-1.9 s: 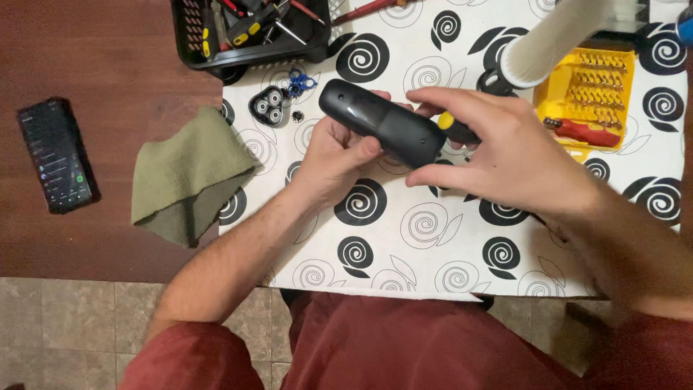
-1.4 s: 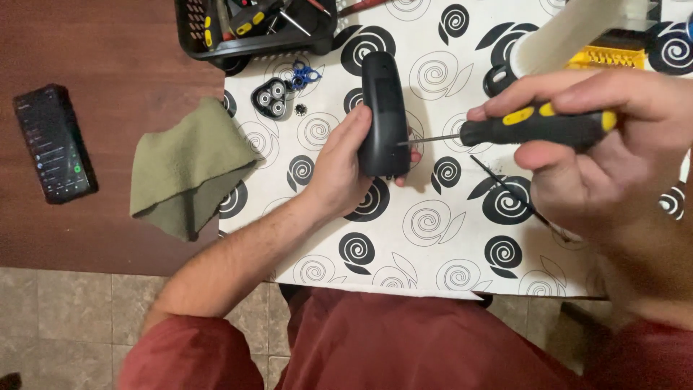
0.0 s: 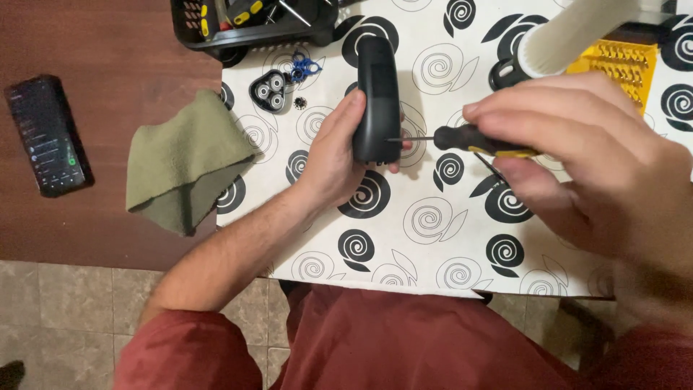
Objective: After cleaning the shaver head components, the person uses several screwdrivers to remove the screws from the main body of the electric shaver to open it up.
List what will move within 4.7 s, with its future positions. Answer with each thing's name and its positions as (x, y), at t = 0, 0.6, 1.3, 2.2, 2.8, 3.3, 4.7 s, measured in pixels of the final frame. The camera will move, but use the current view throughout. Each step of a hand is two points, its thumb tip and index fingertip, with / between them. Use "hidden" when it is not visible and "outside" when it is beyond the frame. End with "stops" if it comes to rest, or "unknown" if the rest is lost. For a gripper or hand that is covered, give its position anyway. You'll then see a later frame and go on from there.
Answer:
black electric shaver body: (379, 102) (389, 111) (414, 105) (467, 112) stops
black and yellow screwdriver: (466, 139) (487, 137) (439, 111) stops
red and yellow bit-holder screwdriver: (605, 123) (605, 123) (605, 123) (581, 110) (587, 161) (575, 162) hidden
left hand: (362, 94)/(388, 104) (376, 103)/(396, 117) (402, 125)/(395, 85) (578, 177)/(556, 162) (595, 178)/(572, 148) (607, 166)/(614, 158) (593, 170)/(597, 165)
right hand: (503, 151)/(486, 117) (481, 147)/(513, 125) (460, 171)/(465, 160) (564, 122)/(585, 97) (557, 165)/(590, 143) (556, 184)/(570, 170) (578, 178)/(580, 154)

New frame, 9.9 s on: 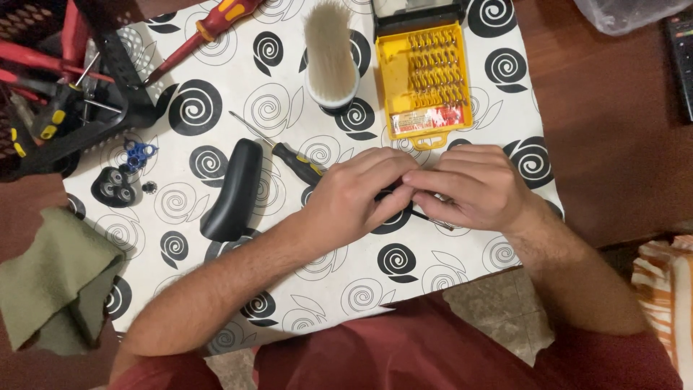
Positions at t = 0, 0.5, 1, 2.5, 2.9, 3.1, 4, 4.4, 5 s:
black electric shaver body: (237, 191) (237, 191) (237, 191) (237, 191) (237, 191) (237, 191) (238, 191) (247, 172) (257, 177)
red and yellow bit-holder screwdriver: hidden (406, 182) (408, 185) (294, 200) (298, 196) (305, 191) (335, 166) (339, 157) (385, 152)
small metal screwdriver bit: hidden hidden hidden (319, 183) (313, 192) (314, 197) (290, 151) (292, 149) (324, 194)
left hand: (416, 182)/(421, 175) (421, 188)/(418, 175) (422, 191)/(420, 177) (303, 200)/(304, 187) (298, 199)/(299, 188) (301, 201)/(304, 191) (242, 188)/(193, 142) (240, 219)/(214, 169) (234, 236)/(204, 180)
right hand: (410, 187)/(398, 174) (475, 109)/(481, 93) (458, 99)/(460, 91) (330, 176)/(329, 172) (324, 185)/(318, 186) (322, 188)/(317, 192) (340, 182)/(339, 152) (343, 172)/(347, 140) (397, 157)/(383, 130)

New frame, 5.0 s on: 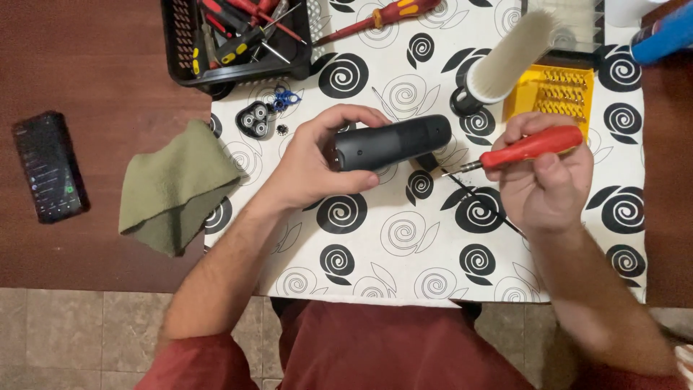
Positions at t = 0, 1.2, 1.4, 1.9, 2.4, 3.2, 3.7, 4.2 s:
black electric shaver body: (392, 143) (394, 145) (393, 146) (394, 146) (398, 159) (380, 132) (389, 142) (393, 144)
red and yellow bit-holder screwdriver: (527, 148) (490, 182) (480, 188) (474, 190) (547, 141) (525, 141) (525, 159) (497, 182)
small metal screwdriver bit: (449, 173) (413, 187) (407, 189) (406, 187) (454, 146) (445, 165) (436, 171) (417, 182)
left hand: (378, 180)/(374, 124) (388, 163)/(379, 88) (388, 163)/(378, 89) (390, 166)/(378, 88) (393, 174)/(398, 105) (363, 126)/(374, 143) (386, 159)/(397, 119) (387, 162)/(406, 122)
right hand: (542, 153)/(529, 130) (467, 207)/(511, 163) (459, 216)/(499, 173) (448, 214)/(484, 174) (537, 147)/(580, 118) (539, 145)/(547, 122) (517, 171)/(559, 134) (483, 207)/(523, 163)

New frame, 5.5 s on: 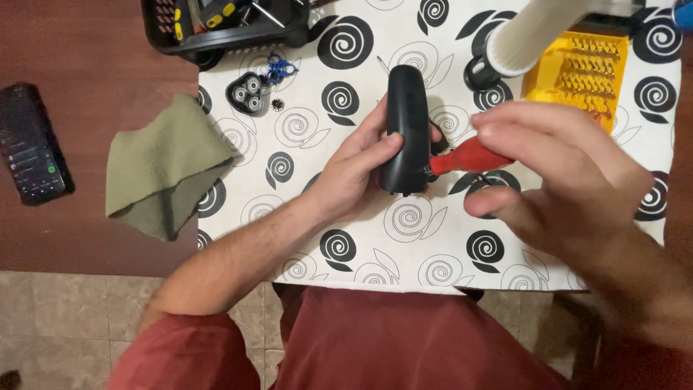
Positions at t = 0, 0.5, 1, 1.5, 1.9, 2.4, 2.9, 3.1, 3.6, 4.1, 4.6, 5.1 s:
black electric shaver body: (407, 129) (380, 113) (377, 109) (382, 114) (386, 119) (386, 119) (382, 117) (383, 117) (383, 116) (383, 116) (377, 108) (365, 96)
red and yellow bit-holder screwdriver: (476, 156) (445, 138) (450, 142) (447, 147) (457, 147) (447, 139) (441, 143) (444, 135) (437, 134) (447, 130) (444, 130) (430, 119)
small metal screwdriver bit: hidden (389, 150) (385, 148) (384, 153) (392, 159) (388, 156) (385, 153) (386, 150) (388, 151) (392, 153) (387, 144) (379, 131)
left hand: (401, 135)/(422, 101) (373, 108)/(384, 72) (367, 103)/(387, 69) (372, 108)/(390, 73) (378, 111)/(399, 79) (378, 110)/(402, 82) (376, 109)/(395, 76) (377, 108)/(395, 78) (377, 108)/(394, 76) (377, 110)/(396, 78) (369, 101)/(382, 67) (359, 88)/(370, 58)
right hand: (460, 196)/(492, 127) (436, 161)/(461, 124) (435, 170)/(468, 142) (446, 173)/(493, 128) (446, 181)/(494, 145) (454, 153)/(486, 138) (446, 163)/(485, 119) (443, 151)/(479, 125) (434, 170)/(481, 122) (440, 180)/(490, 126) (427, 167)/(485, 110) (432, 126)/(475, 85)

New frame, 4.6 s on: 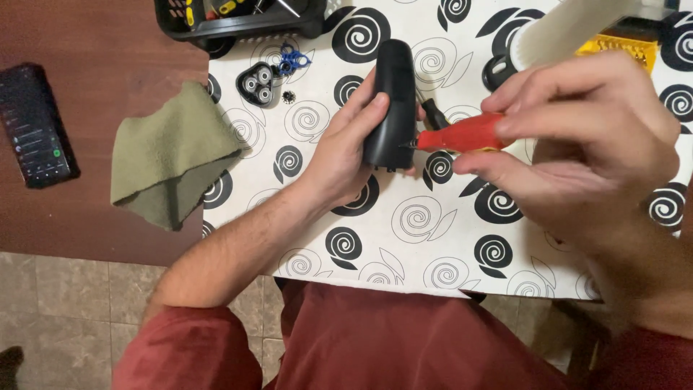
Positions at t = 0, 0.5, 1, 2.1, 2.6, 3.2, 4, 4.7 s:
black electric shaver body: (393, 105) (381, 92) (375, 84) (371, 83) (366, 74) (367, 80) (378, 85) (379, 86)
red and yellow bit-holder screwdriver: (466, 134) (451, 121) (454, 103) (448, 105) (487, 131) (440, 130) (501, 81) (472, 96)
small metal screwdriver bit: (405, 145) (396, 131) (391, 123) (390, 122) hidden hidden (413, 118) (404, 130)
left hand: (386, 98)/(400, 63) (376, 84)/(388, 52) (366, 79)/(374, 43) (367, 75)/(365, 33) (368, 78)/(343, 27) (375, 94)/(333, 35) (371, 82)/(376, 43) (373, 89)/(363, 38)
right hand: (445, 172)/(512, 115) (452, 129)/(502, 88) (467, 109)/(513, 80) (449, 110)/(484, 86) (494, 89)/(464, 81) (402, 122)/(401, 122) (483, 91)/(511, 46) (463, 101)/(472, 59)

